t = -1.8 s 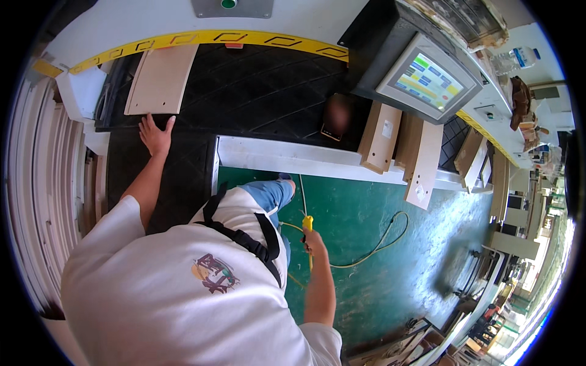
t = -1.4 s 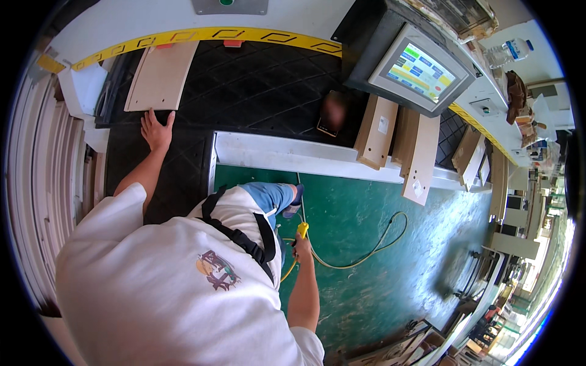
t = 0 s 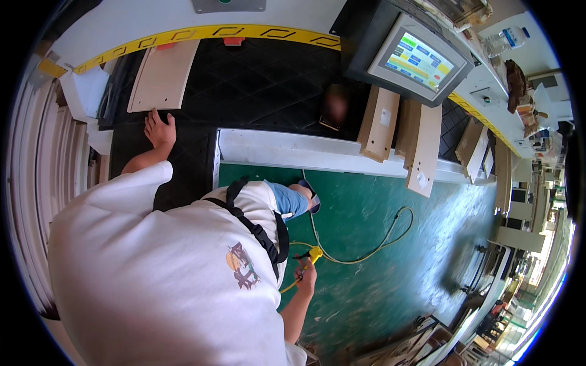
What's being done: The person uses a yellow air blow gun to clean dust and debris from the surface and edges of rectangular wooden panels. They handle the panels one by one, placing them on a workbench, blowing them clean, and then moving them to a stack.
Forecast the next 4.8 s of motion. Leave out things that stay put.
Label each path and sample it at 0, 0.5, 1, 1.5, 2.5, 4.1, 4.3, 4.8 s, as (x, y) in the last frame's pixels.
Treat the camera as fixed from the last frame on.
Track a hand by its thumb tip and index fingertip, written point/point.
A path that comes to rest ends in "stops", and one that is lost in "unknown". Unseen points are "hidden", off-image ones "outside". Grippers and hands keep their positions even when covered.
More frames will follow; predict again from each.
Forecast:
yellow air blow gun: (314, 254) (310, 252) (334, 227) (330, 222) (345, 274) (307, 280) (306, 279) (327, 272)
right hand: (310, 259)/(305, 258) (309, 268)/(299, 258) (326, 247)/(321, 241) (324, 241)/(318, 241) (327, 290)/(324, 285) (297, 294)/(295, 284) (296, 294)/(295, 280) (313, 283)/(317, 270)

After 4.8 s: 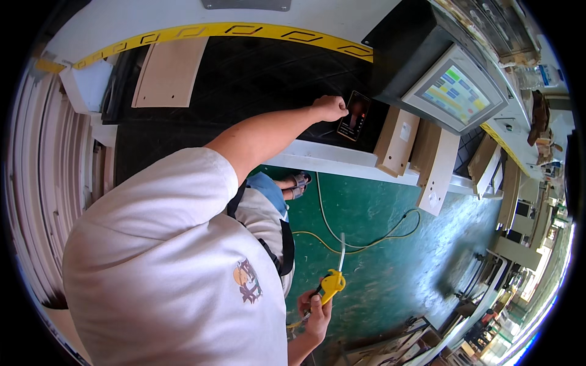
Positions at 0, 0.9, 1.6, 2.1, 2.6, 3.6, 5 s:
yellow air blow gun: (331, 285) (270, 185) (296, 183) (278, 146) (265, 126) (278, 174) (300, 166)
wooden panel with holes, groove and label: (168, 71) (168, 71) (179, 75) (197, 92) stops
left hand: (347, 112)/(341, 110) (190, 108)/(172, 98) (188, 121)/(173, 105) (201, 133)/(190, 110) (221, 148)/(214, 128) (194, 152)/(199, 130) (193, 153)/(202, 131)
right hand: (316, 295)/(321, 282) (268, 209)/(277, 198) (309, 197)/(278, 190) (280, 167)/(284, 154) (275, 141)/(279, 143) (281, 189)/(278, 204) (301, 178)/(287, 189)

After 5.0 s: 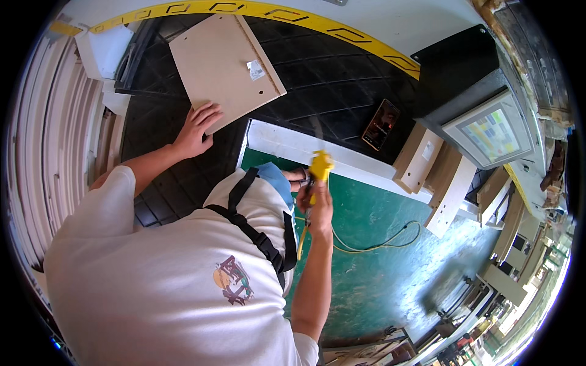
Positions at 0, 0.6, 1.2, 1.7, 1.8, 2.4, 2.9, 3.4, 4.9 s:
yellow air blow gun: (320, 167) (335, 166) (302, 179) (302, 179) (303, 180) (301, 178) (291, 162) (289, 164) (245, 136)
wooden panel with holes, groove and label: (224, 70) (225, 69) (225, 70) (203, 51) (202, 50) (192, 47) (203, 48) (221, 54) (220, 51)
left hand: (207, 136)/(220, 114) (207, 134)/(219, 112) (206, 135)/(218, 115) (192, 102)/(172, 83) (201, 97)/(171, 80) (200, 88)/(170, 72) (217, 91)/(189, 72) (241, 94)/(209, 74) (239, 96)/(208, 77)
right hand: (319, 180)/(303, 189) (335, 179)/(318, 188) (288, 207)/(280, 191) (293, 209)/(288, 184) (294, 209)/(288, 184) (292, 207)/(287, 183) (283, 197)/(277, 171) (282, 199)/(273, 178) (238, 181)/(230, 149)

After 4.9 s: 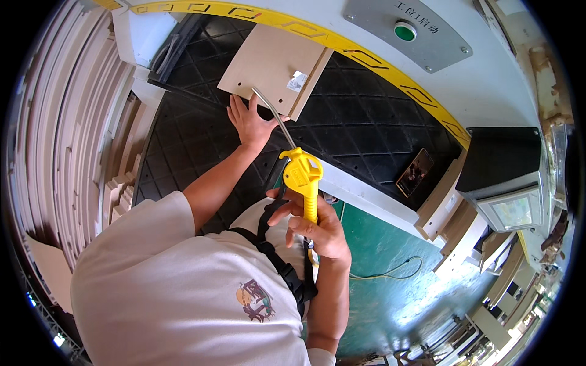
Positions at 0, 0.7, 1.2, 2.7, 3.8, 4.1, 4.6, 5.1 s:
yellow air blow gun: (304, 178) (362, 162) (401, 149) (302, 221) (324, 290) (314, 296) (309, 326) (320, 323)
left hand: (284, 117)/(256, 91) (285, 117)/(257, 91) (286, 116)/(259, 90) (262, 112)/(239, 88) (292, 148)/(298, 127) (294, 160)/(318, 143) (293, 151)/(317, 137) (301, 160)/(317, 140)
right hand: (292, 223)/(283, 186) (320, 203)/(333, 162) (348, 193)/(367, 152) (302, 244)/(300, 232) (320, 304)/(312, 294) (311, 304)/(303, 298) (305, 337)/(296, 330) (326, 343)/(303, 326)

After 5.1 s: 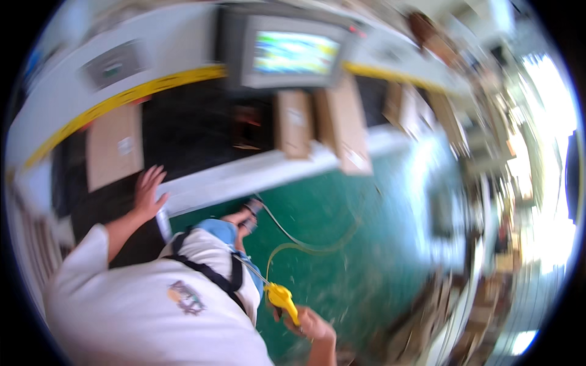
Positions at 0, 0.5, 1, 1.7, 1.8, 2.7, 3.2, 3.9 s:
yellow air blow gun: (281, 298) (272, 275) (263, 277) (278, 272) (279, 266) (263, 272) stops
left hand: (165, 195)/(162, 173) (139, 176)/(117, 167) (140, 175)/(118, 166) unknown
right hand: (302, 310)/(275, 313) (282, 284)/(267, 292) (273, 282)/(261, 289) (287, 278)/(274, 282) (286, 275)/(273, 279) (270, 278)/(261, 284) stops

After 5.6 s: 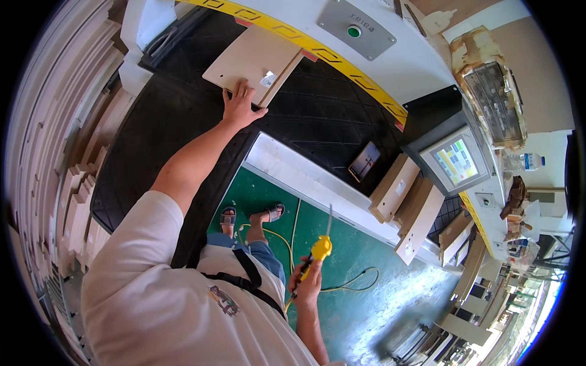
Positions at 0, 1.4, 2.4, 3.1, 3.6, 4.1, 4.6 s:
yellow air blow gun: (320, 250) (251, 219) (179, 262) (320, 318) (284, 357) (199, 334) (169, 326)
wooden panel with holes, groove and label: (253, 64) (161, 207) (165, 222) (249, 230) (344, 309) (296, 356) outside
left hand: (262, 111)/(251, 90) (147, 256)/(136, 252) (143, 269)/(142, 259) (184, 262)/(192, 251) (322, 303)/(318, 300) (304, 342)/(301, 337) outside
right hand: (317, 260)/(297, 260) (249, 225)/(261, 216) (183, 261)/(194, 258) (325, 324)/(305, 319) (293, 362)/(281, 350) (196, 330)/(205, 327) (173, 320)/(175, 320)

